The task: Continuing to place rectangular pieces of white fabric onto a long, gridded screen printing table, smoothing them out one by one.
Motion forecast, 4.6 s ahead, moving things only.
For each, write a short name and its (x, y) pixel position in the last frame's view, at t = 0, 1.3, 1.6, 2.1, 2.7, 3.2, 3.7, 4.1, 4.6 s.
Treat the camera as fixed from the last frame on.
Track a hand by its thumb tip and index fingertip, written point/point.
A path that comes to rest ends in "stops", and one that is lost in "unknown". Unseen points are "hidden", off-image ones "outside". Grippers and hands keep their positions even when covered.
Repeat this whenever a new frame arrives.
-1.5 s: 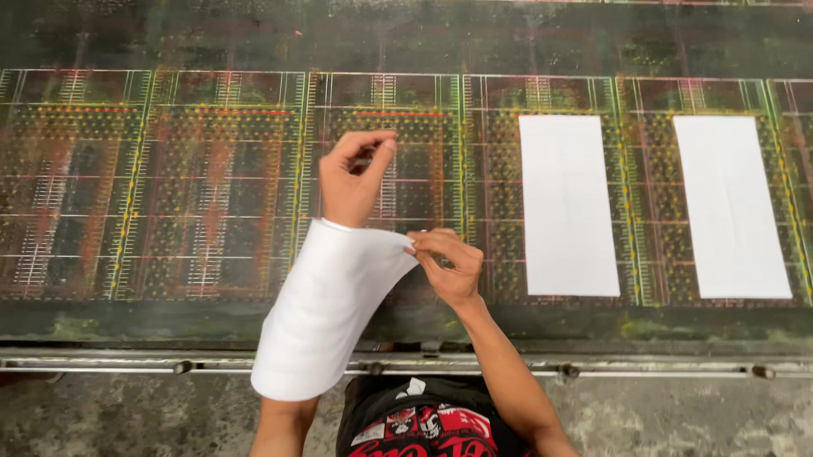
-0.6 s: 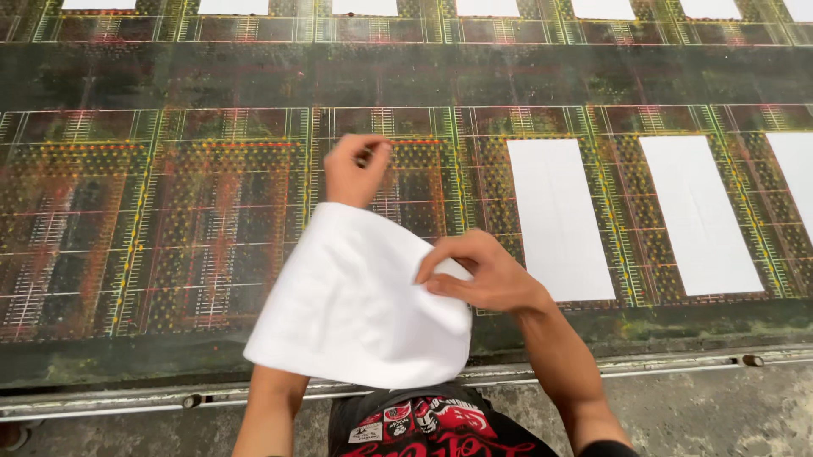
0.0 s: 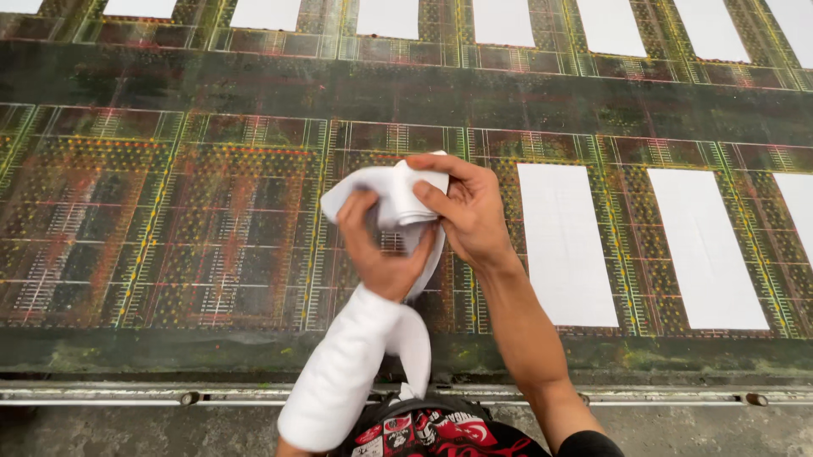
draped stack of white fabric pieces: (346, 368) (304, 239) (315, 244) (325, 358) (327, 394) (327, 399) (329, 399) (320, 379) (131, 197)
thin bunch of white fabric pieces: (391, 203) (428, 173) (430, 93) (415, 199) (412, 224) (413, 226) (412, 226) (407, 256) (248, 45)
left hand: (425, 222)/(372, 202) (395, 108)/(384, 98) (398, 113)/(387, 107) (385, 265)/(383, 258) (378, 302)/(373, 295) (382, 305)/(376, 298) (379, 308)/(374, 303) (374, 292)/(367, 287) (204, 65)/(207, 56)
right hand: (416, 186)/(414, 157) (498, 108)/(496, 107) (491, 116)/(482, 125) (451, 264)/(449, 256) (445, 308)/(446, 296) (447, 311)/(448, 301) (448, 310)/(446, 300) (425, 242)/(429, 247) (306, 33)/(307, 52)

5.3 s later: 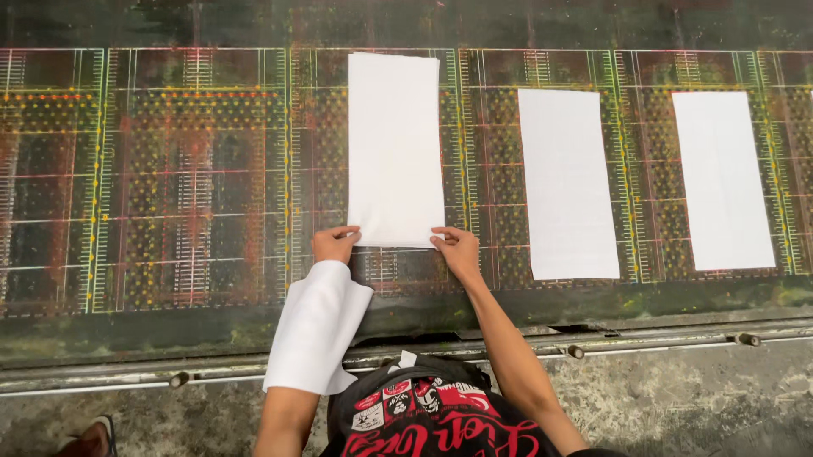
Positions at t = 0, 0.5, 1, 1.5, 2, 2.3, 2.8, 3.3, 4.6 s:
draped stack of white fabric pieces: (316, 330) (321, 375) (325, 376) (283, 322) outside (88, 342) (93, 379) (89, 392) outside
thin bunch of white fabric pieces: (395, 151) (399, 180) (401, 187) (367, 174) (104, 32) (157, 151) (186, 186) (191, 195) outside
left hand: (360, 237)/(355, 229) (369, 276)/(363, 269) (369, 280)/(366, 273) (324, 216)/(320, 211) (64, 83)/(61, 79) (135, 232)/(127, 221) (156, 278)/(154, 271) (159, 293)/(155, 284) outside
right hand: (432, 239)/(434, 229) (443, 276)/(444, 267) (445, 280)/(444, 271) (377, 141)/(387, 150) (204, 70)/(210, 78) (199, 233)/(202, 221) (225, 281)/(229, 270) (237, 294)/(238, 283) outside

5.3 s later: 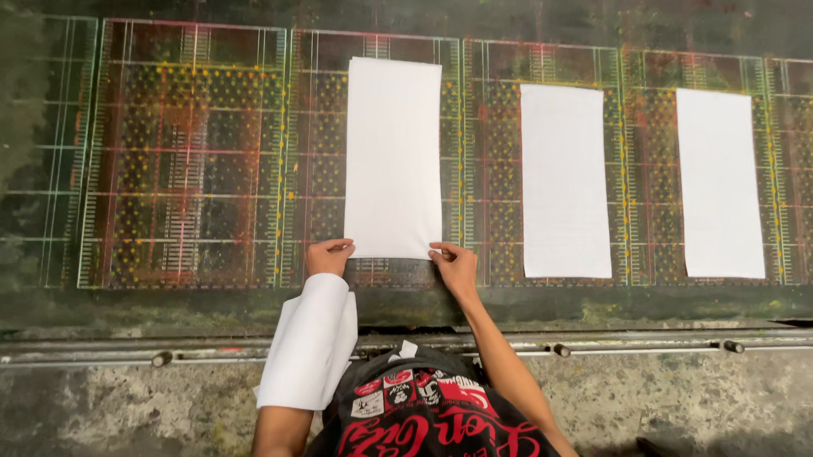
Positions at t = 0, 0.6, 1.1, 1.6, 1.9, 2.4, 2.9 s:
draped stack of white fabric pieces: (309, 343) (314, 357) (297, 358) (53, 199) (46, 269) (88, 342) (82, 370)
thin bunch of white fabric pieces: (394, 159) (398, 174) (395, 184) outside (126, 72) (175, 146) (182, 170)
left hand: (352, 248)/(350, 241) (359, 268)/(356, 261) (366, 272)/(356, 264) (129, 30)/(126, 19) (95, 124)/(90, 121) (145, 241)/(138, 232) (146, 268)/(142, 261)
right hand: (431, 255)/(433, 247) (437, 275)/(437, 267) (423, 229)/(428, 232) outside (213, 130)/(215, 130) (221, 246)/(223, 238) (229, 275)/(229, 267)

